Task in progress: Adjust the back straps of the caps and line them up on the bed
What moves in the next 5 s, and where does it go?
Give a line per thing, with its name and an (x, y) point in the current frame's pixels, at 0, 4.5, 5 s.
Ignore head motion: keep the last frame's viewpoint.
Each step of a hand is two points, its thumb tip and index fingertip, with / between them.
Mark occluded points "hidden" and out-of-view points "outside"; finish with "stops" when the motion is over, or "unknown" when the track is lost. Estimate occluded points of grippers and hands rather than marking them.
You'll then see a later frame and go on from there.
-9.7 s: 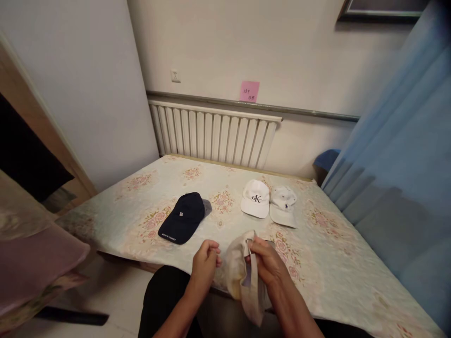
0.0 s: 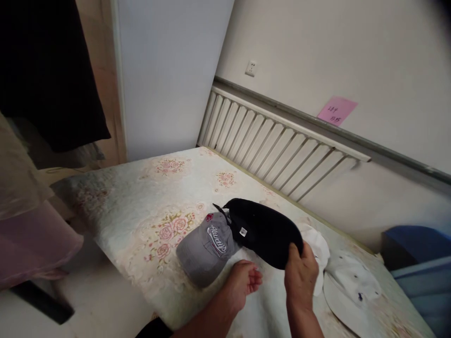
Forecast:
dark navy baseball cap: (264, 231) (286, 320) (291, 319)
right hand: (290, 240)/(287, 235) outside unknown

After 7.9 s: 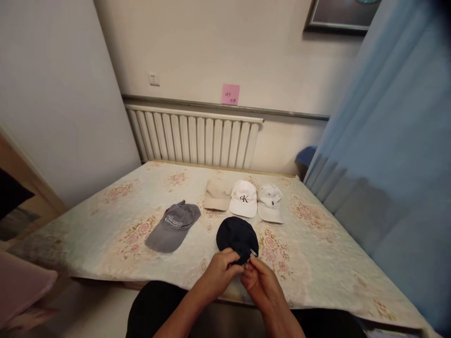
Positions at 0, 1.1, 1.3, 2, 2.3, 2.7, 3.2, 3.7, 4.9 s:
left hand: (239, 268)/(241, 274) (238, 259)/(237, 258) (240, 259)/(237, 261) (236, 262)/(235, 266) (236, 264)/(237, 268) (237, 266)/(239, 269) (240, 265)/(241, 265) stops
right hand: (250, 255)/(251, 259) (244, 256)/(243, 257) (243, 259)/(242, 255) (250, 258)/(253, 265) (249, 258)/(251, 264) (249, 259)/(252, 265) (248, 261)/(251, 266) (248, 262)/(251, 266) (247, 264)/(252, 270)

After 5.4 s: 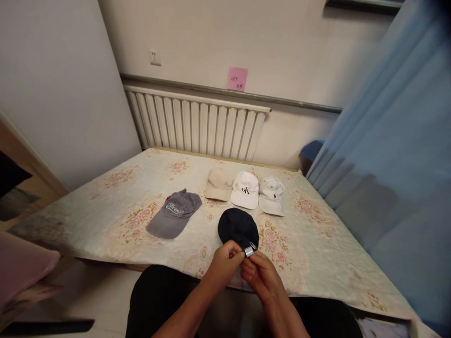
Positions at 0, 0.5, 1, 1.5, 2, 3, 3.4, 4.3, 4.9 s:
left hand: (243, 254)/(242, 257) (243, 251)/(242, 256) (242, 259)/(238, 255) (241, 259)/(244, 257) (237, 258)/(240, 252) (236, 258)/(235, 254) (237, 262)/(240, 254) (236, 262)/(241, 258) (236, 256)/(238, 250)
right hand: (249, 251)/(253, 259) (248, 251)/(251, 260) (246, 251)/(250, 260) (244, 250)/(247, 258) (243, 250)/(248, 259) (243, 251)/(246, 259) (242, 251)/(248, 261) (244, 260)/(239, 263) (251, 252)/(250, 260)

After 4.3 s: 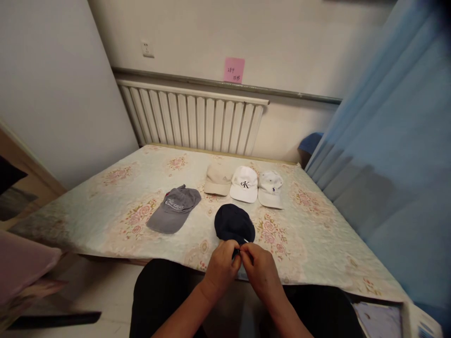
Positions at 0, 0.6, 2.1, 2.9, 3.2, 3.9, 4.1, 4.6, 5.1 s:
dark navy baseball cap: (235, 224) (232, 226) (239, 214) (238, 215) (236, 217) (235, 221) stops
left hand: (235, 254)/(239, 250) (235, 248)/(237, 243) (226, 225)/(236, 225) (223, 224)/(228, 221) (233, 230)/(238, 222) (248, 238)/(245, 235) (249, 238)/(246, 235) (246, 233)/(244, 235) (247, 235)/(248, 239)
right hand: (243, 252)/(238, 255) (249, 244)/(249, 252) (261, 229)/(259, 226) (268, 231)/(270, 228) (266, 231)/(266, 229) (255, 235)/(256, 234) (254, 237)/(255, 236) (249, 243)/(249, 241) (247, 247)/(247, 245)

